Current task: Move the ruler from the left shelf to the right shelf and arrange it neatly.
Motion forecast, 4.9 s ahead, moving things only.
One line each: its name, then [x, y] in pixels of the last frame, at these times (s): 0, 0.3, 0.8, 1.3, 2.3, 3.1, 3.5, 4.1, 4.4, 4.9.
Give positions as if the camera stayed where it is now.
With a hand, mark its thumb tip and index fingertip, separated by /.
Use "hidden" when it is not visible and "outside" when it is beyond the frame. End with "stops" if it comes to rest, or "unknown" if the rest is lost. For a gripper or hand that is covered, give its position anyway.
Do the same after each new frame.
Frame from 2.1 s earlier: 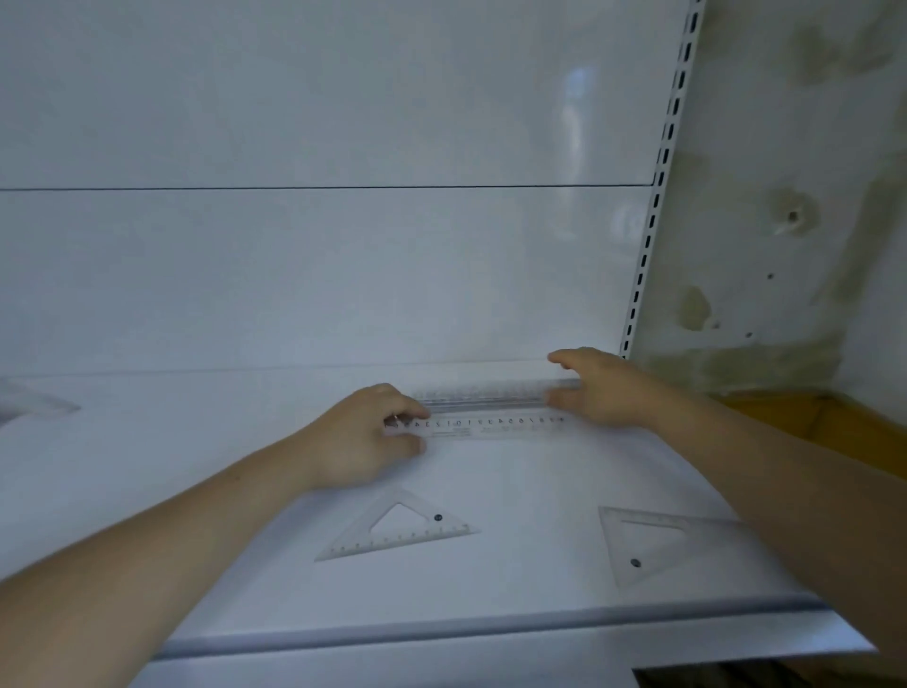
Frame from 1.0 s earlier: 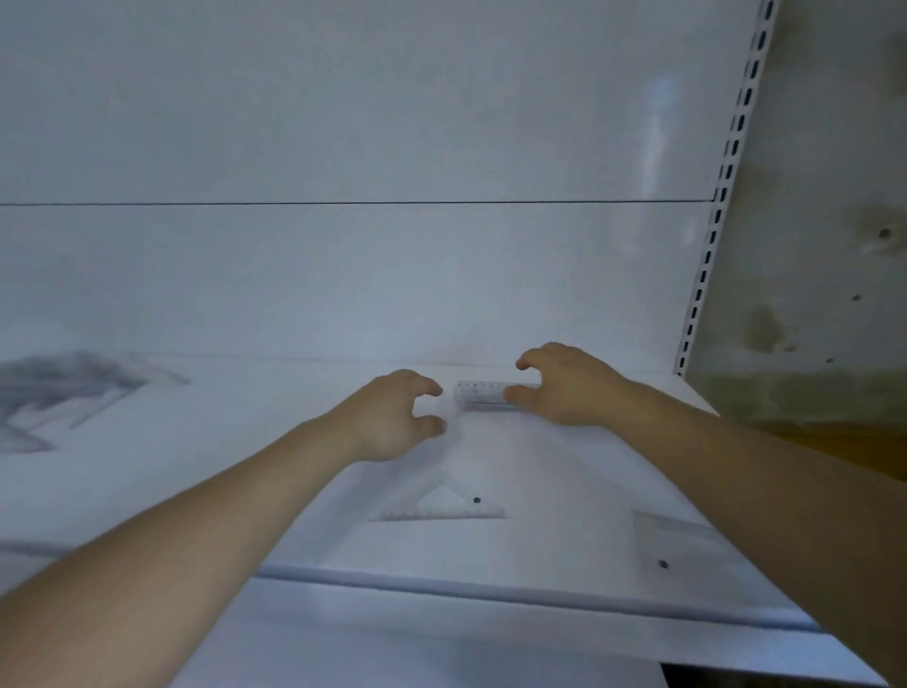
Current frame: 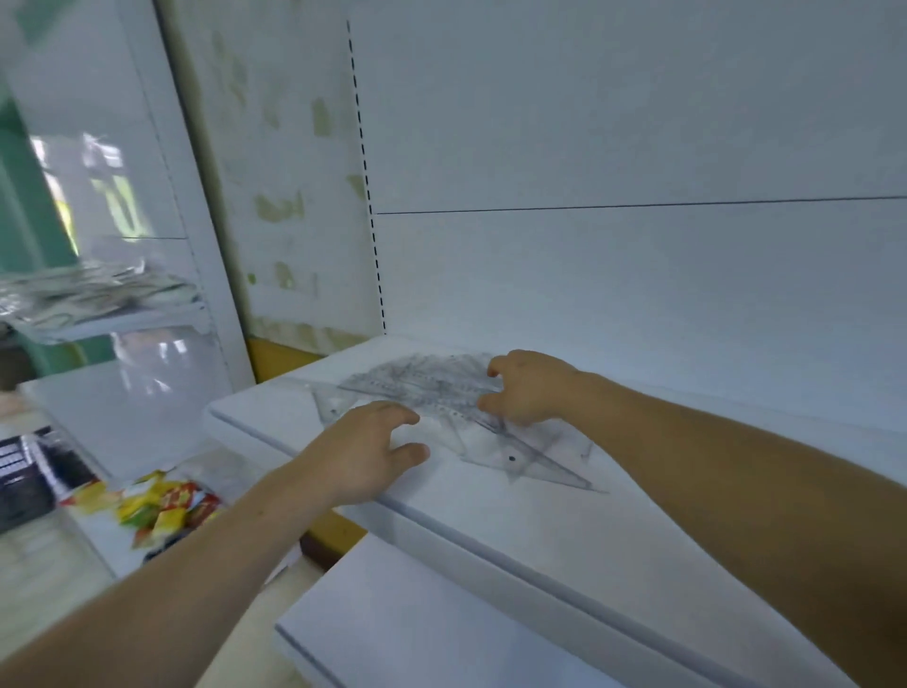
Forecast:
clear straight ruler: hidden hidden [421, 390] [408, 391] [391, 370] hidden hidden hidden outside outside
clear straight ruler: hidden hidden hidden [499, 383] [524, 359] hidden hidden hidden outside outside
left hand: [431, 442]/[425, 411] [406, 403]/[402, 366] [399, 397]/[413, 371] [391, 390]/[399, 379] [386, 373]/[406, 348] unknown
right hand: [475, 397]/[488, 368] [427, 371]/[452, 355] [437, 365]/[458, 357] [470, 377]/[488, 377] [494, 361]/[526, 327] unknown

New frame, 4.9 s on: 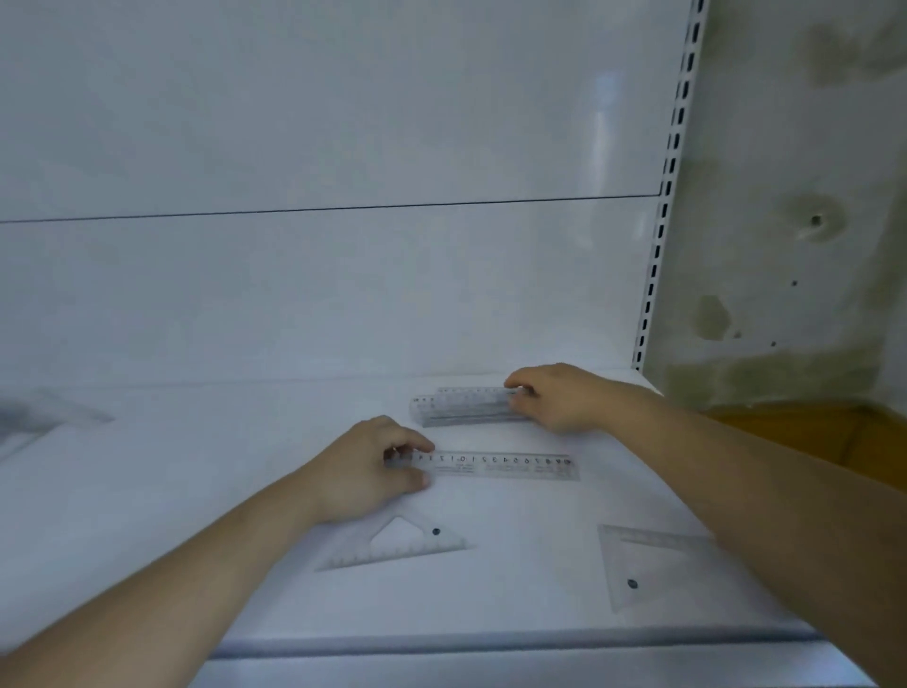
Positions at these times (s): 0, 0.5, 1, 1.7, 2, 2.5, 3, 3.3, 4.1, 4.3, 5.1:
clear straight ruler: [485, 464] [476, 401] [528, 399] [481, 403] hidden hidden hidden hidden hidden hidden hidden
clear straight ruler: [507, 399] [533, 404] hidden hidden hidden hidden hidden hidden hidden hidden hidden
left hand: [429, 474]/[437, 446] [432, 417]/[437, 392] [475, 407]/[480, 393] [304, 450]/[307, 404] outside/[6, 475] outside outside outside outside outside outside
right hand: [509, 396]/[509, 390] [586, 412]/[607, 374] [589, 422]/[603, 405] [403, 387]/[428, 340] [111, 440]/[165, 391] outside outside outside outside outside outside

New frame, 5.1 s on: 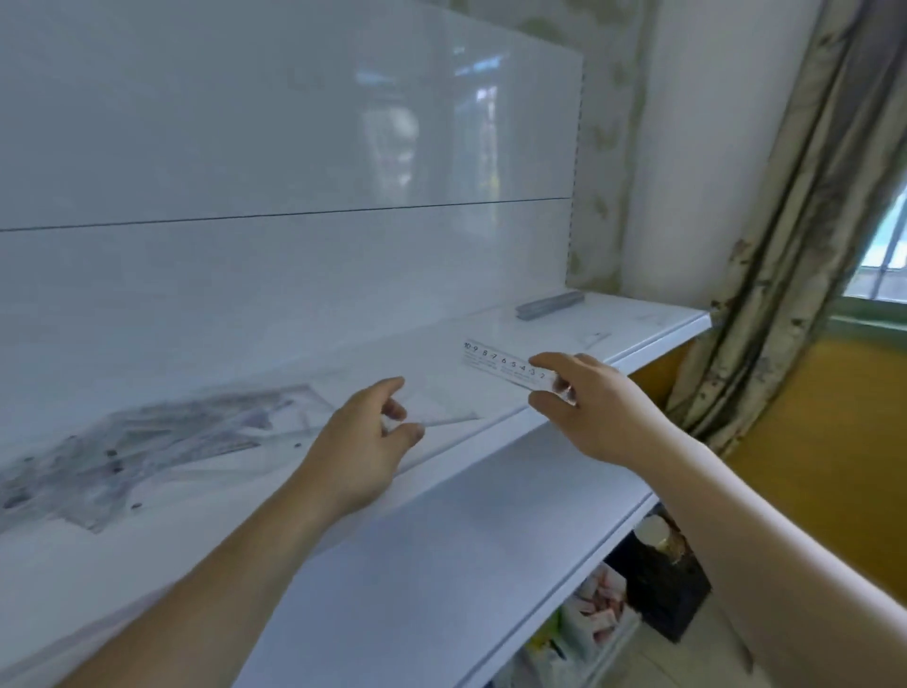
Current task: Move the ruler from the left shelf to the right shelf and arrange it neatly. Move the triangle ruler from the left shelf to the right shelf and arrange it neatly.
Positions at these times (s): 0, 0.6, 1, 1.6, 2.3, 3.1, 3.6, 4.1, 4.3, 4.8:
clear straight ruler: [524, 372] [775, 344] [686, 304] [578, 286] [568, 292] [572, 290] hidden hidden hidden hidden
clear triangle ruler: [422, 407] [691, 357] [631, 312] [572, 313] [576, 324] [583, 339] stops
left hand: [420, 413]/[405, 366] [688, 355]/[666, 325] [635, 312]/[617, 291] [568, 313]/[575, 299] [579, 322]/[555, 309] [590, 337]/[560, 329] [501, 360]/[467, 350] [291, 449]/[241, 439] [149, 486]/[98, 483] outside
right hand: [530, 386]/[526, 352] [797, 349]/[783, 346] [692, 310]/[690, 299] [576, 291]/[566, 285] [557, 302]/[540, 294] [570, 323]/[543, 318] [490, 328]/[463, 324] [287, 394]/[261, 383] [201, 419]/[175, 400] [98, 431]/[98, 408]

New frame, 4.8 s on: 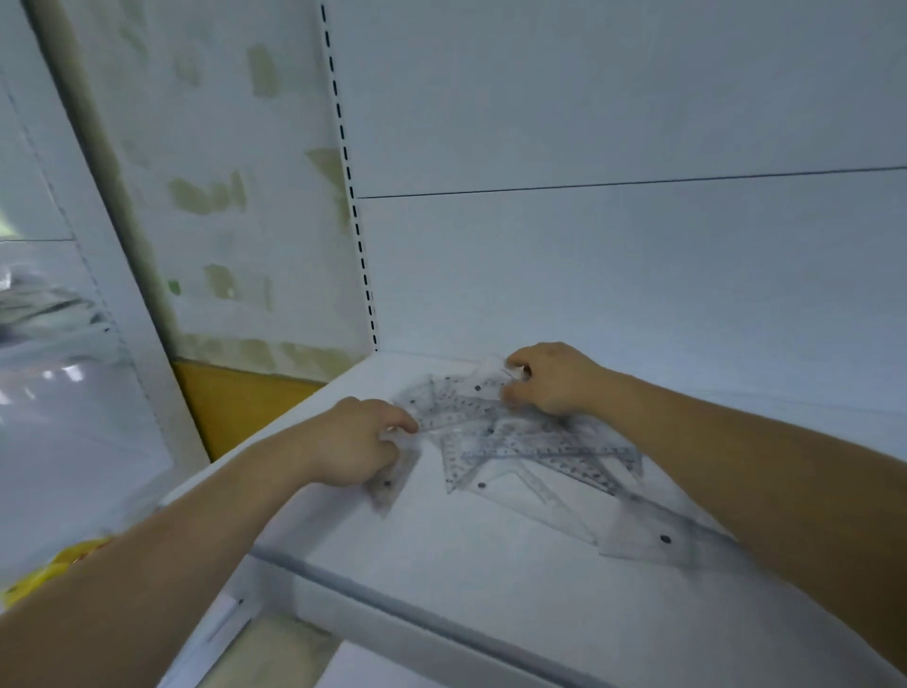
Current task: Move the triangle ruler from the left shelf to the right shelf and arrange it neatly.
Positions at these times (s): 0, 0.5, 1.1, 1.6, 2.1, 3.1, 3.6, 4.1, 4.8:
clear straight ruler: [446, 417] [440, 410] [445, 382] [681, 441] hidden hidden hidden outside outside
clear triangle ruler: [517, 380] [536, 388] [563, 380] outside hidden hidden hidden hidden hidden
left hand: [396, 441]/[421, 421] [404, 439]/[419, 402] [420, 377]/[433, 373] [637, 474]/[655, 421] unknown
right hand: [498, 388]/[508, 364] [548, 377]/[548, 382] [560, 377]/[595, 366] outside unknown

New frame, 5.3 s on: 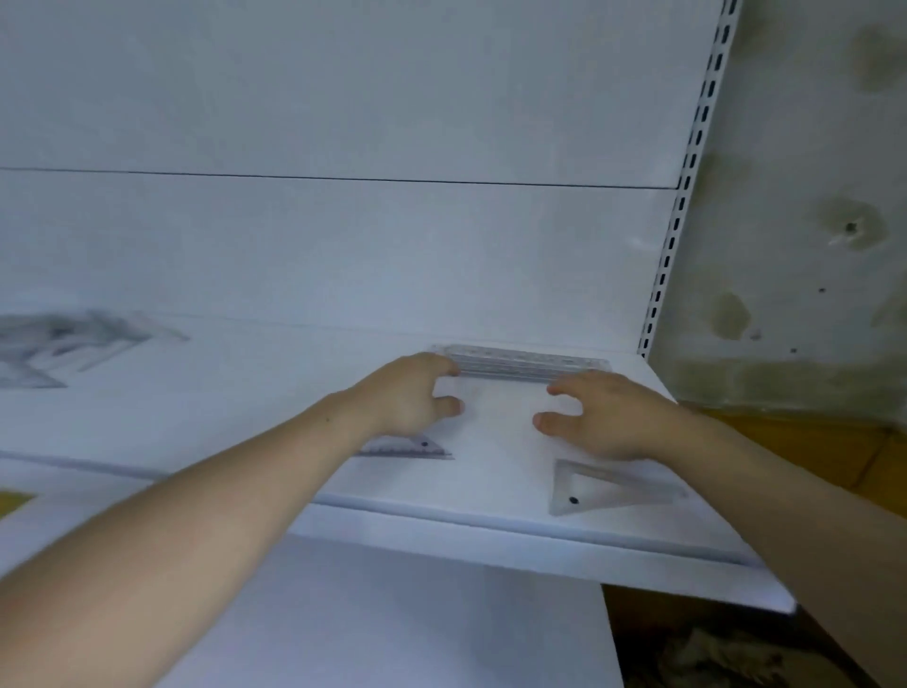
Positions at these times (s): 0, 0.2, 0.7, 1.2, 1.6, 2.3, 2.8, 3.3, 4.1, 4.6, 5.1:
clear triangle ruler with bold numbers: hidden hidden hidden hidden hidden outside outside outside [84, 491] [452, 569] [522, 457]
clear triangle ruler: hidden hidden hidden hidden [39, 315] [14, 290] [37, 323] [12, 312] [52, 578] outside [663, 496]
left hand: [464, 402]/[460, 364] [375, 408]/[375, 372] [52, 400]/[66, 379] outside outside outside outside outside [55, 525]/[124, 416] [424, 600]/[477, 474] [514, 477]/[528, 398]
right hand: [525, 413]/[541, 384] [435, 395]/[458, 360] [136, 359]/[181, 330] [34, 338]/[73, 318] [12, 325]/[59, 306] [24, 269]/[22, 268] [28, 328]/[58, 290] outside/[49, 280] outside/[76, 530] outside [637, 501]/[697, 451]

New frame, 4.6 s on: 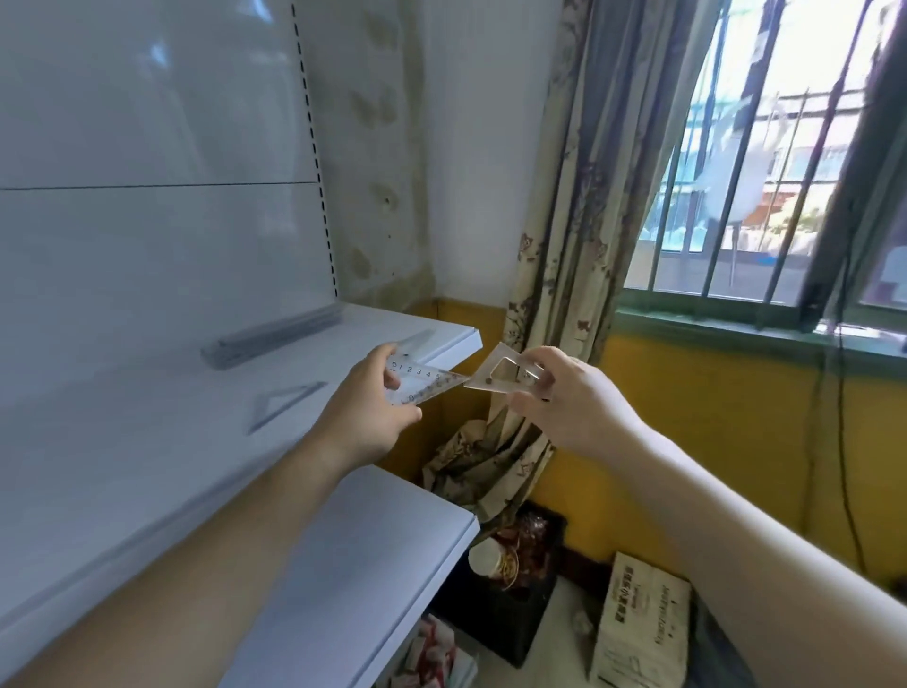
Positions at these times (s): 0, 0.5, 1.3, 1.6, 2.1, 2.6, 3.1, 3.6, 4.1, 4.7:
clear triangle ruler with bold numbers: [418, 380] [372, 350] [343, 345] [326, 350] [271, 404] [272, 402] hidden hidden hidden hidden
clear triangle ruler: [506, 373] [435, 327] [402, 351] [407, 347] [407, 346] hidden hidden hidden hidden hidden
left hand: [417, 403]/[396, 336] [379, 358]/[348, 320] [354, 352]/[315, 323] [338, 362]/[297, 329] [276, 410]/[247, 392] [265, 419]/[230, 405] outside unknown
right hand: [506, 385]/[516, 346] [432, 332]/[433, 302] [410, 351]/[384, 337] [404, 350]/[377, 330] [360, 376]/[326, 357] [344, 373]/[313, 358] outside outside unknown

